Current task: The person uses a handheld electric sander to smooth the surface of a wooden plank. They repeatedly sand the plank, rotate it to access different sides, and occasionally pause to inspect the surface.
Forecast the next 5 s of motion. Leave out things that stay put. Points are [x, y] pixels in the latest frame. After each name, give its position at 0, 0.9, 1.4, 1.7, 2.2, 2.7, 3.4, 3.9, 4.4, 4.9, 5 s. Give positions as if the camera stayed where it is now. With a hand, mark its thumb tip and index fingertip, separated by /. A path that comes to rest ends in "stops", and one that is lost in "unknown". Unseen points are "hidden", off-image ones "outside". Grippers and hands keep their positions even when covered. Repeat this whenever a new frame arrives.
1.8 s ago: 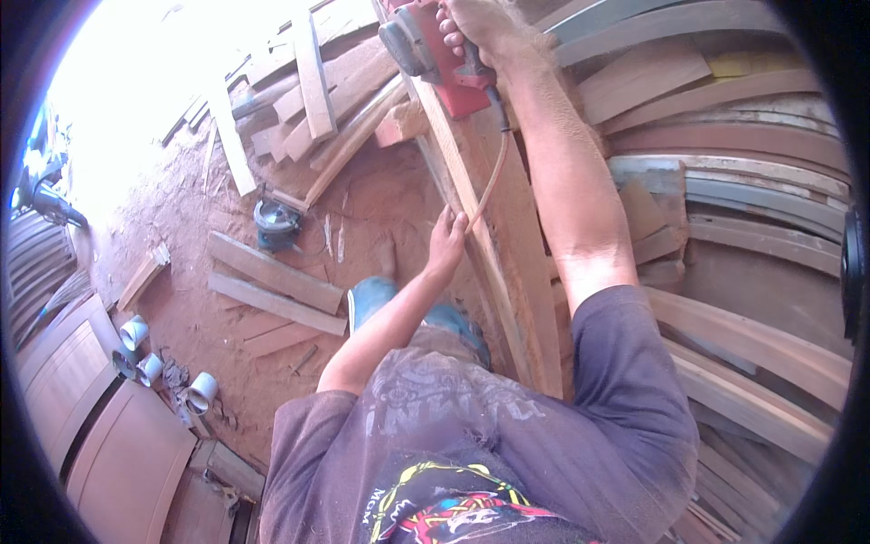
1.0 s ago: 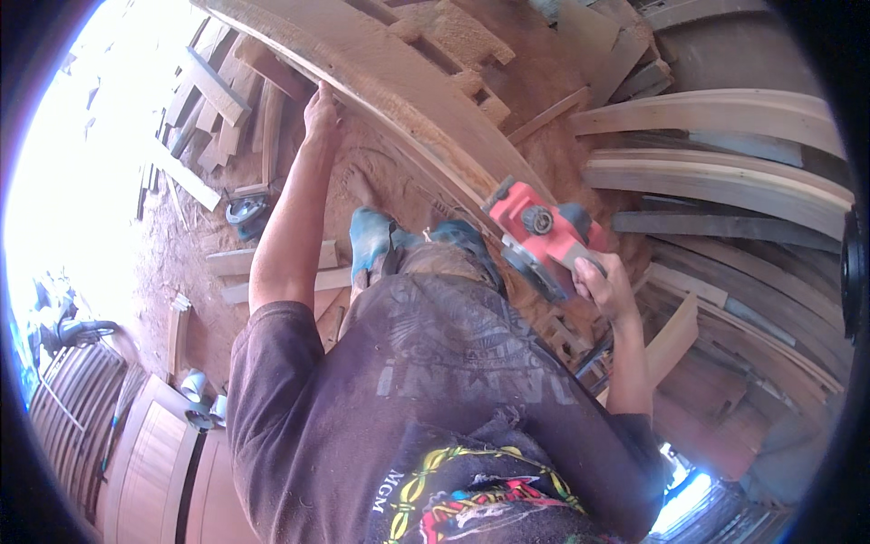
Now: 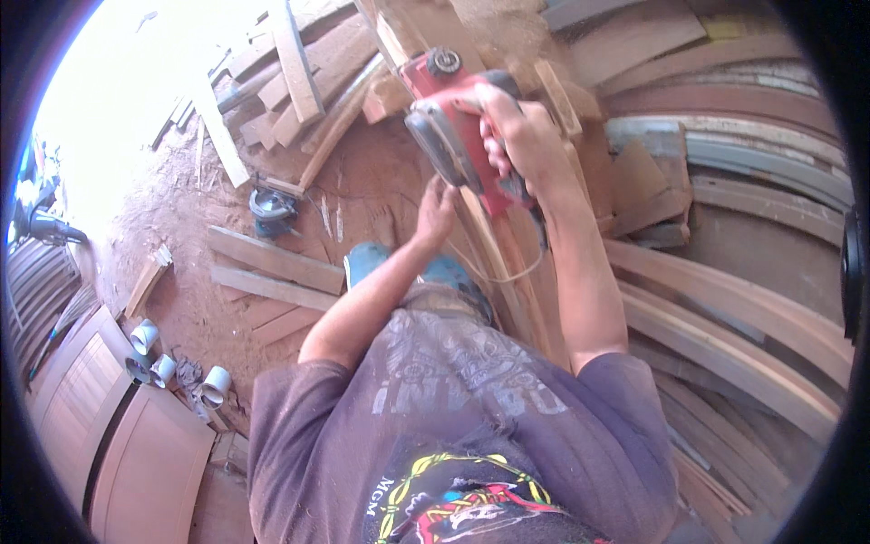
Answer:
red electric hand planer: [462, 129] [464, 145] [445, 114] [517, 313] [549, 396] [548, 384] [549, 378] [548, 376] [537, 374] stops
long wooden plank: [476, 218] [443, 197] [450, 180] [438, 138] [466, 222] [452, 235] [459, 238] [479, 262] [601, 337] stops
left hand: [449, 186]/[438, 171] [444, 192]/[428, 177] [438, 176]/[428, 166] [427, 203]/[407, 182] [503, 333]/[464, 279] [494, 329]/[461, 291] [482, 337]/[450, 305] [515, 348]/[487, 310] [624, 437]/[579, 353] [627, 444]/[581, 355] [620, 435]/[580, 358]
right hand: [485, 86]/[466, 120] [504, 125]/[502, 173] [466, 52]/[457, 96] [545, 311]/[527, 320] [561, 405]/[547, 409] [562, 388]/[546, 391] [560, 382]/[547, 383] [557, 380]/[544, 380] [543, 379]/[534, 381] [533, 379]/[528, 380] [533, 378]/[528, 381]

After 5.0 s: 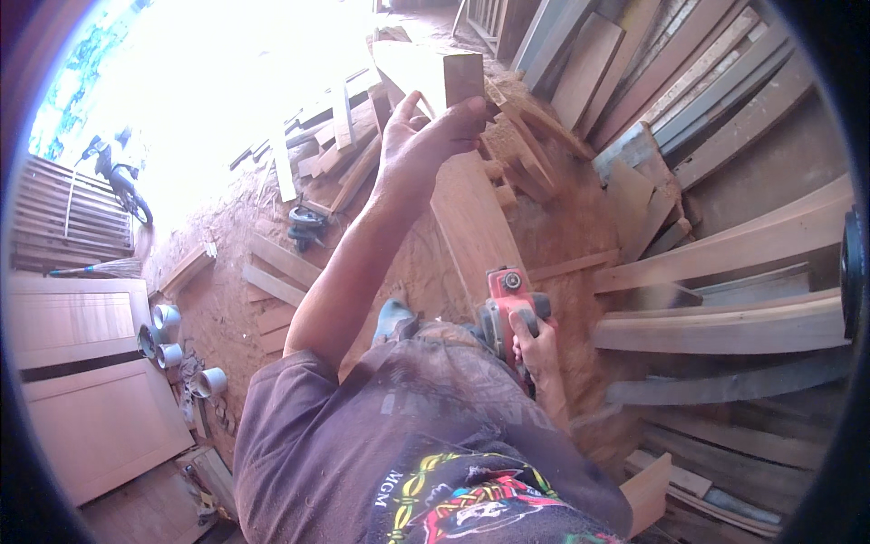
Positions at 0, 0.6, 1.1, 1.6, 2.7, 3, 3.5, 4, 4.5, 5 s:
red electric hand planer: [514, 313] [520, 321] [499, 301] [449, 159] [443, 186] [496, 277] [438, 151] [383, 54] [398, 88] [499, 293]
long wooden plank: [428, 71] [434, 174] [441, 193] [466, 211] [428, 164] [442, 180] [427, 136] [427, 147] [434, 174] [434, 174]
left hand: [473, 106]/[431, 96] [495, 264]/[454, 221] [480, 285]/[448, 236] [491, 295]/[467, 244] [464, 291]/[460, 250] [433, 229]/[430, 214] [419, 146]/[412, 153] [427, 160]/[420, 161] [419, 154]/[420, 156] [393, 201]/[395, 196]
right hand: [513, 313]/[514, 331] [524, 324]/[518, 337] [525, 306]/[518, 328] [457, 122]/[462, 154] [460, 153]/[463, 188] [520, 281]/[517, 311] [456, 144]/[457, 171] [388, 24]/[391, 43] [405, 64]/[414, 88] [520, 300]/[516, 325]

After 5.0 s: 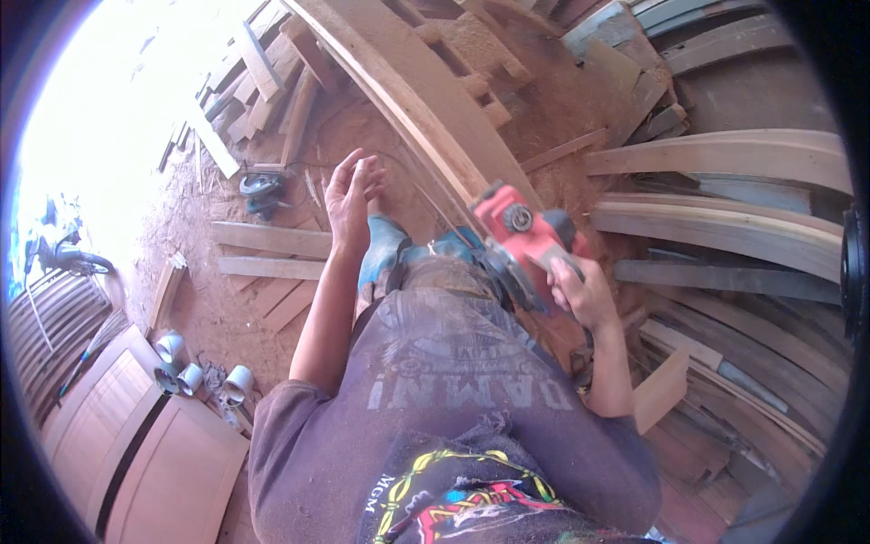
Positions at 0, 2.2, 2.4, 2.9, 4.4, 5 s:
red electric hand planer: [527, 249] [551, 264] [552, 265] [550, 260] stops
long wooden plank: [401, 109] [400, 84] [399, 29] outside [399, 95] [338, 53]
left hand: [364, 163]/[362, 151] [485, 203]/[433, 153] [539, 151]/[400, 71] [499, 83]/[381, 32] [374, 190]/[407, 147] [347, 146]/[372, 108]

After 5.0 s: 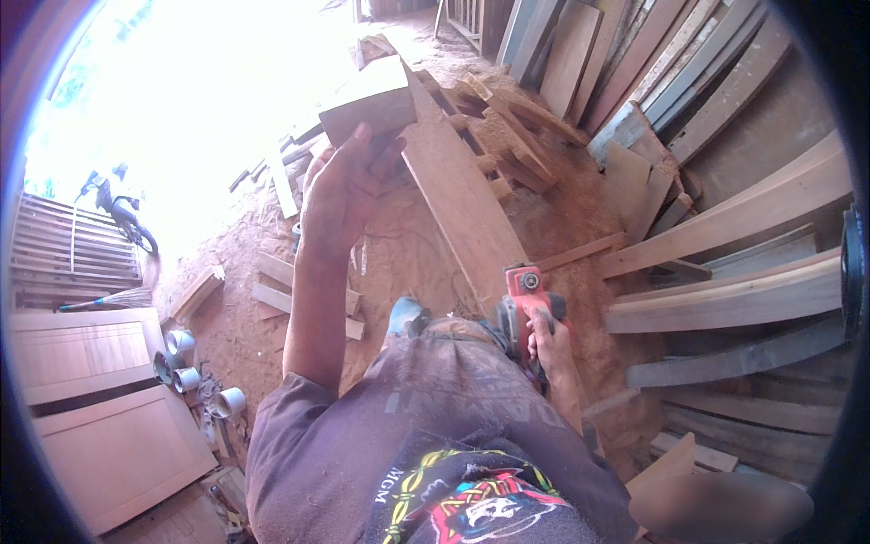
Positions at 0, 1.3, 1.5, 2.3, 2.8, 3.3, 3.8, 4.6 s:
long wooden plank: [370, 98] [431, 79] [430, 75] [432, 168] stops
metal try square: hidden hidden hidden [602, 406] [593, 409] [579, 435] [603, 360] [463, 218]
left hand: [356, 130]/[375, 120] [443, 97]/[454, 90] [442, 95]/[454, 90] [477, 274]/[435, 226] [457, 265]/[463, 226] [459, 265]/[462, 224] [496, 308]/[505, 277] [437, 235]/[443, 227]
right hand: [535, 311]/[530, 328] [544, 307]/[537, 326] [543, 307]/[536, 326] [573, 346]/[564, 353] [554, 414]/[578, 424] [568, 422]/[586, 427] [622, 362]/[614, 356] [544, 318]/[529, 331]

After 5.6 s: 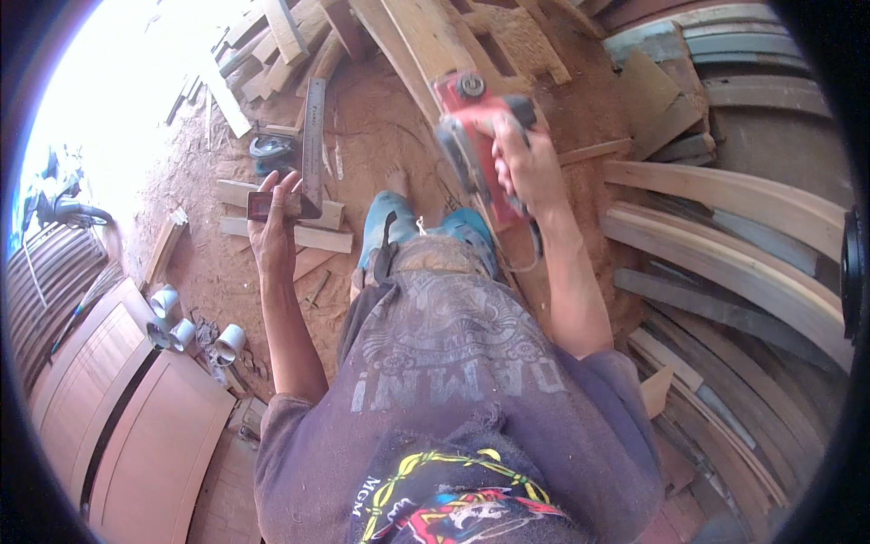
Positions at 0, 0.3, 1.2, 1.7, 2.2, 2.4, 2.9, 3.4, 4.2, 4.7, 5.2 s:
red electric hand planer: [483, 143] [458, 77] [463, 50] outside outside [422, 9] outside outside outside outside outside
metal try square: [310, 170] [299, 33] outside [252, 19] outside outside outside [232, 36] [256, 19] [233, 49] [255, 68]
left hand: [278, 183]/[279, 171] [286, 56]/[290, 43] [317, 12]/[321, 6] [231, 65]/[233, 61] outside outside outside [219, 83]/[221, 79] [236, 54]/[240, 53] [219, 86]/[222, 83] [243, 99]/[247, 97]
right hand: [500, 114]/[487, 143] [480, 55]/[473, 90] [484, 63]/[485, 98] outside outside [456, 29]/[457, 60] outside/[416, 1] outside outside/[448, 24] outside [428, 5]/[434, 33]

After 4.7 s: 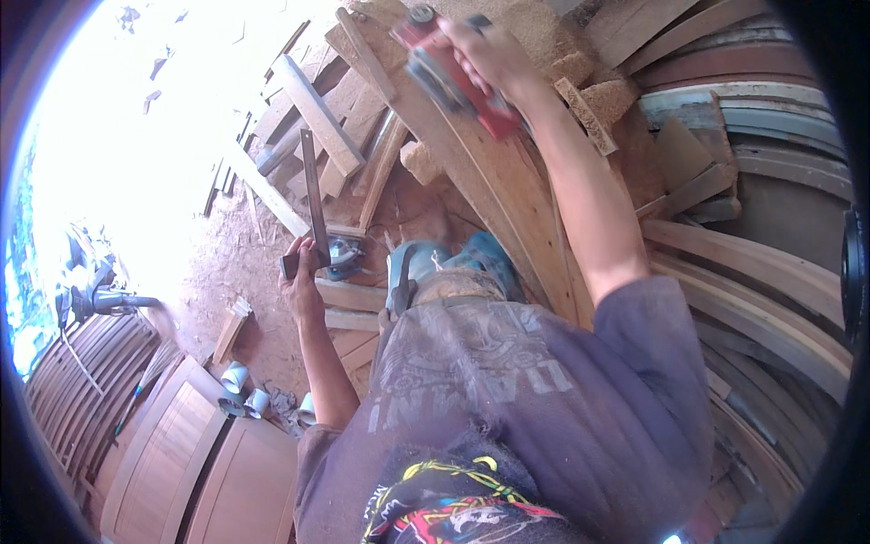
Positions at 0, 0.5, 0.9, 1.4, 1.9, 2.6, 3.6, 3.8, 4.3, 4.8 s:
red electric hand planer: [455, 71] [523, 220] [501, 197] [413, 100] [609, 328] [627, 384] [628, 438] stops
long wooden plank: [517, 184] [517, 184] [517, 184] [517, 184] [517, 184] [582, 327] [568, 379] [589, 373] [604, 285] [586, 298]
metal try square: [315, 220] [344, 232] [355, 209] [361, 262] [474, 275] [538, 327] [526, 375] [547, 400] [569, 413] [558, 417]
left hand: [304, 249]/[301, 239] [329, 252]/[328, 243] [338, 238]/[336, 228] [351, 284]/[349, 275] [495, 290]/[479, 287] [568, 327]/[556, 315] [554, 350]/[555, 338] [584, 374]/[583, 362] [602, 411]/[609, 389] [584, 414]/[593, 392]
right hand: [450, 29]/[446, 60] [549, 224]/[549, 245] [528, 191]/[533, 218] [409, 26]/[406, 49] [630, 313]/[610, 319] [630, 375]/[613, 376] [564, 376]/[582, 353] [590, 411]/[623, 390] [615, 445]/[654, 421] [600, 453]/[640, 438]

